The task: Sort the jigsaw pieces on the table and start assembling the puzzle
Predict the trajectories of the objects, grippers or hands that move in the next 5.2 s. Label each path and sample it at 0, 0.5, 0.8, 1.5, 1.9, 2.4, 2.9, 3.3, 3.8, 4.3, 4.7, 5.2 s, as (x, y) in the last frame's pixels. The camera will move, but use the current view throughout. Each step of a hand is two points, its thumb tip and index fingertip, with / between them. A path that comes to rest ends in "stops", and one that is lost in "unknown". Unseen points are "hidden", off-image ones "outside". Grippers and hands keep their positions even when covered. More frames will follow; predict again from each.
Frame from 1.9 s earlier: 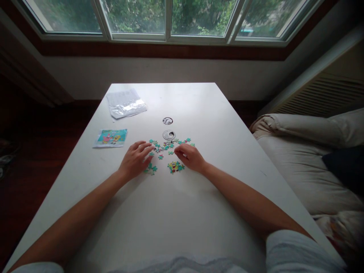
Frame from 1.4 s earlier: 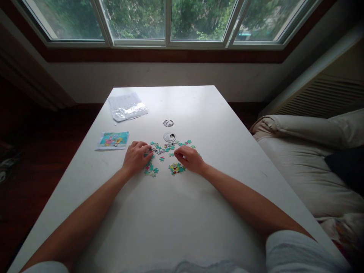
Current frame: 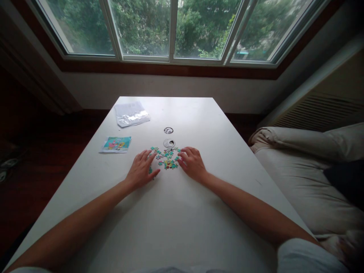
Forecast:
bunch of loose turquoise jigsaw pieces: (151, 168) (154, 159) (155, 154) (157, 149) hidden hidden hidden hidden hidden hidden hidden hidden
bunch of loose green and pink jigsaw pieces: (178, 155) (180, 155) (180, 151) (185, 150) (183, 150) (180, 150) stops
left hand: (159, 169)/(157, 154) (160, 162)/(157, 147) (161, 157)/(160, 144) (158, 151)/(158, 141) (159, 153)/(161, 145) stops
right hand: (179, 160)/(178, 156) (180, 161)/(182, 148) (179, 155)/(180, 144) (187, 147)/(185, 143) (184, 151)/(184, 151) (182, 153)/(179, 150) (180, 152)/(180, 151) (182, 151)/(182, 151) (182, 152)/(180, 150) (182, 151)/(182, 150) (184, 150)/(183, 151) (184, 149)/(182, 151)

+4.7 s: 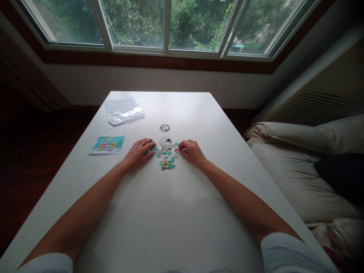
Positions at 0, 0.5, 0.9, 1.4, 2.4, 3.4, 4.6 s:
left hand: (153, 153)/(157, 144) (153, 152)/(156, 145) (153, 152)/(156, 145) (153, 152)/(156, 144) (144, 145)/(147, 143) (148, 148)/(150, 146) (147, 144)/(148, 145)

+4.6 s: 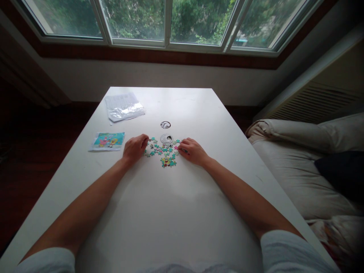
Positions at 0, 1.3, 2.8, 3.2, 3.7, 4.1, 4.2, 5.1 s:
small pink and green jigsaw piece: (147, 141) (158, 158) (158, 157) (158, 157) (157, 157) (159, 157) stops
left hand: (148, 141)/(149, 141) (156, 161)/(159, 161) (158, 160)/(158, 158) (157, 161)/(159, 158) (156, 162)/(159, 158) (159, 162)/(160, 158) stops

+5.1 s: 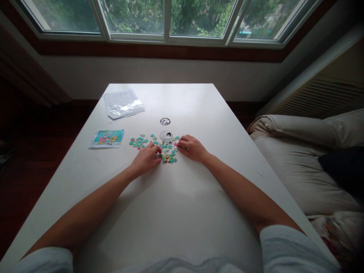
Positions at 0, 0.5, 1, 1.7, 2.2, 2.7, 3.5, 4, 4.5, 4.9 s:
small dark multicolored jigsaw piece: hidden hidden hidden hidden (149, 142) (149, 144) (165, 150) (166, 152) (168, 162) (169, 164)
left hand: (159, 158)/(161, 155) (159, 158)/(161, 154) (154, 156)/(156, 156) (153, 150)/(157, 150) (152, 143)/(152, 142) (153, 146)/(155, 146) (165, 152)/(166, 148) (165, 152)/(165, 151) (161, 152)/(163, 152) (161, 155)/(164, 155)
right hand: (179, 147)/(178, 148) (179, 147)/(178, 149) (179, 147)/(178, 149) (179, 148)/(178, 149) (179, 147)/(178, 149) (179, 147)/(178, 149) (170, 155)/(172, 157) (168, 155)/(168, 156) (171, 162)/(173, 164) (172, 163)/(175, 167)

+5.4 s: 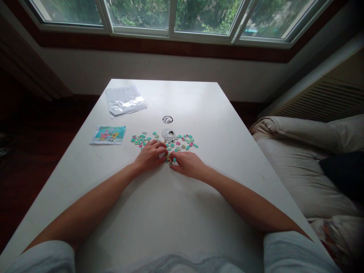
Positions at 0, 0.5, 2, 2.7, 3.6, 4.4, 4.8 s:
small dark multicolored jigsaw piece: (170, 162) (171, 162) (171, 161) (175, 158) stops
left hand: (166, 156)/(168, 155) (166, 156)/(168, 156) (166, 157)/(167, 156) (167, 157)/(169, 156) (168, 159)/(173, 159) stops
right hand: (173, 167)/(172, 162) (173, 166)/(173, 163) (174, 163)/(172, 160) (176, 159)/(177, 158) stops

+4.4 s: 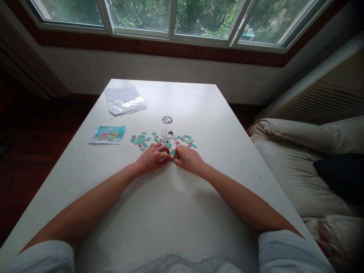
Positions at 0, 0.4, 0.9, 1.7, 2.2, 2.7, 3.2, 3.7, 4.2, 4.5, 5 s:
small dark multicolored jigsaw piece: (175, 157) (174, 156) (177, 155) (182, 158) (183, 159) (183, 159) (183, 159) (183, 159) hidden hidden hidden
left hand: (168, 160)/(172, 161) (168, 160)/(172, 161) (165, 153)/(167, 155) (163, 154)/(169, 153) (168, 159)/(169, 158) (169, 162)/(172, 158) (169, 158)/(173, 153) (166, 154)/(170, 151) (163, 149)/(166, 148) stops
right hand: (176, 159)/(177, 157) (177, 159)/(174, 156) (179, 158)/(176, 158) (183, 156)/(183, 157) (190, 139)/(190, 140) (196, 135)/(195, 136) (181, 145)/(177, 142) (177, 150)/(171, 146) (170, 153)/(171, 151) stops

